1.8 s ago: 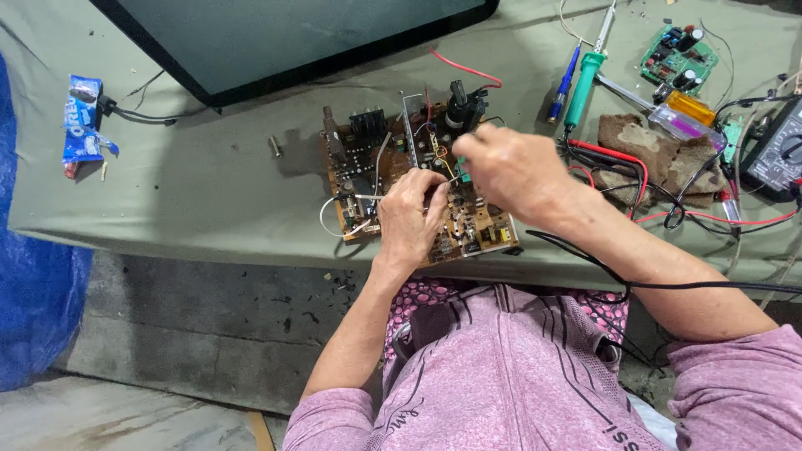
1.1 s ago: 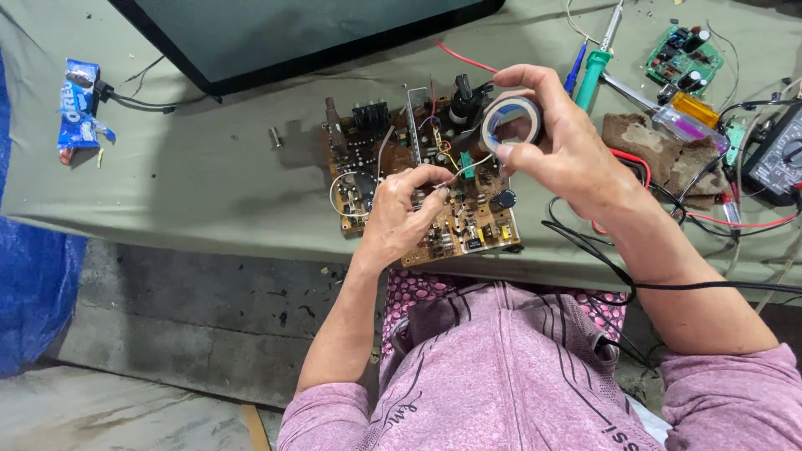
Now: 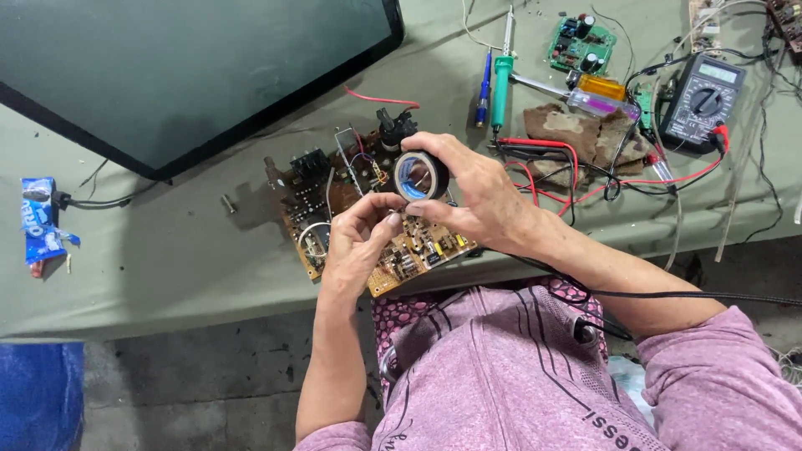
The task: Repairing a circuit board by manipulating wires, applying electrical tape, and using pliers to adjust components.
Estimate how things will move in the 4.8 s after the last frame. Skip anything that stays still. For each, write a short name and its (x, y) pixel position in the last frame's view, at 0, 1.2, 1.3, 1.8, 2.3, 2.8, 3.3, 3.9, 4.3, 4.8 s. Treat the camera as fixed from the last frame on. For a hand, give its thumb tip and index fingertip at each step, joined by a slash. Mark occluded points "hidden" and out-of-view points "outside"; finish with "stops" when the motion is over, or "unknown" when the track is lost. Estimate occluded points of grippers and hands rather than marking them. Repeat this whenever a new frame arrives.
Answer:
black electrical tape roll: (421, 177) (427, 154) (426, 145) (366, 146) (348, 166) (340, 179) (345, 177) (350, 181) (368, 204) (376, 219)
thin white wire: (401, 212) (400, 182) (399, 180) (382, 192) (375, 197) (374, 199) (376, 200) (364, 213) (375, 195) (390, 173)
left hand: (397, 217)/(404, 205) (393, 197)/(402, 190) (390, 199)/(399, 191) (364, 208)/(378, 201) (354, 214)/(354, 212) (349, 217)/(352, 206) (353, 214)/(359, 211) (355, 214)/(358, 221) (351, 214)/(358, 210) (346, 205)/(354, 199)
right hand: (406, 205)/(405, 140) (416, 184)/(415, 124) (412, 177)/(412, 115) (360, 177)/(353, 142) (344, 195)/(335, 164) (333, 201)/(330, 174) (339, 200)/(333, 174) (350, 204)/(336, 181) (371, 239)/(344, 191) (384, 245)/(357, 209)

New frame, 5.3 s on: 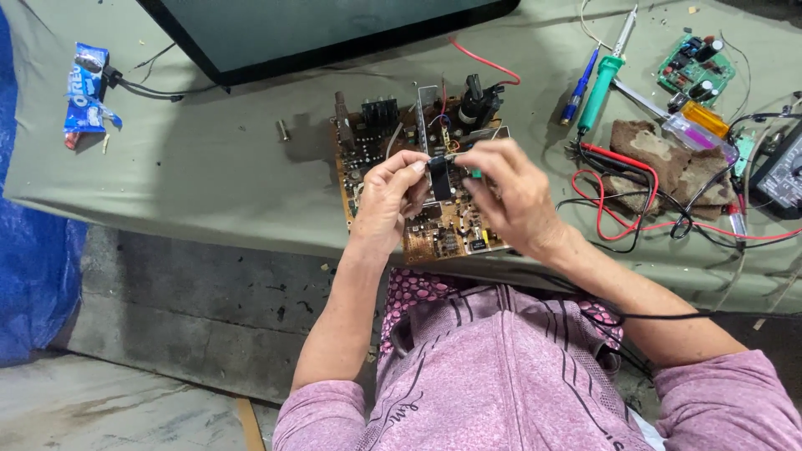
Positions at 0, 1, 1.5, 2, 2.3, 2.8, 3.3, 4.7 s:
black electrical tape roll: (440, 179) (453, 178) (453, 179) (456, 179) (457, 171) (454, 168) (455, 168) (467, 171)
left hand: (422, 164)/(431, 161) (439, 161)/(446, 160) (436, 163)/(444, 155) (439, 176)/(437, 156) (448, 183)/(447, 175) (447, 174)/(448, 174) (451, 175)/(448, 178) (455, 176)/(455, 180)
right hand: (470, 180)/(456, 159) (449, 160)/(449, 153) (450, 157)/(453, 153) (453, 156)/(456, 154) (458, 155)/(459, 151) (459, 155)/(460, 152) (458, 150)/(458, 149) (488, 147)/(474, 137)

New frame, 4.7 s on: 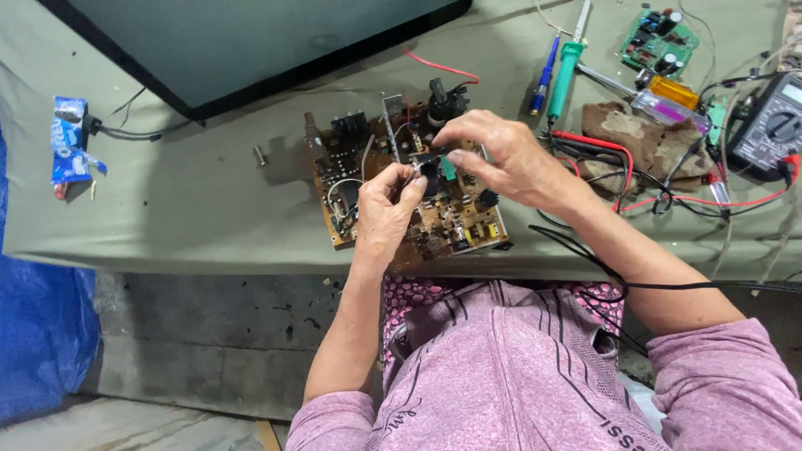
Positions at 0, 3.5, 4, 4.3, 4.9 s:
black electrical tape roll: (431, 177) (407, 180) (413, 184) (404, 178) (396, 188)
grey-handled long-nose pliers: hidden hidden (629, 172) (552, 191) (503, 189)
thin white wire: (420, 164) (435, 155) (428, 160) stops
left hand: (422, 183)/(423, 186) (399, 180)/(397, 159) (392, 179)/(397, 171) (386, 175)/(393, 166) (383, 171)/(391, 163)

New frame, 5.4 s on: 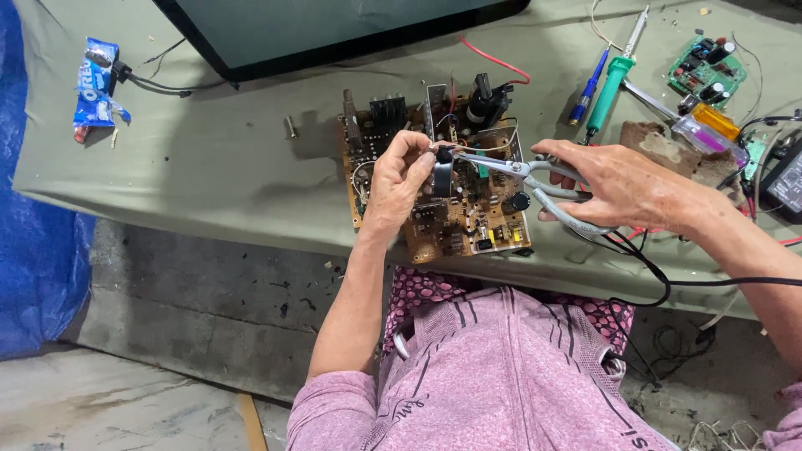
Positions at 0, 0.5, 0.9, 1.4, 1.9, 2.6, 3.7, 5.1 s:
grey-handled long-nose pliers: (533, 178) (528, 176) (525, 177) (522, 175) (514, 175) (515, 172) stops
left hand: (430, 155)/(429, 155) (428, 154)/(428, 155) (428, 156)/(428, 158) (426, 157)/(426, 159) (430, 159)/(431, 161) (429, 158)/(431, 155) (432, 159)/(435, 154) (432, 157)/(439, 141)
right hand: (548, 212)/(534, 151) (535, 213)/(525, 149) (532, 215)/(521, 154) (533, 214)/(516, 155) (526, 215)/(505, 153) (527, 199)/(509, 152) (521, 202)/(511, 148) (528, 194)/(515, 147)

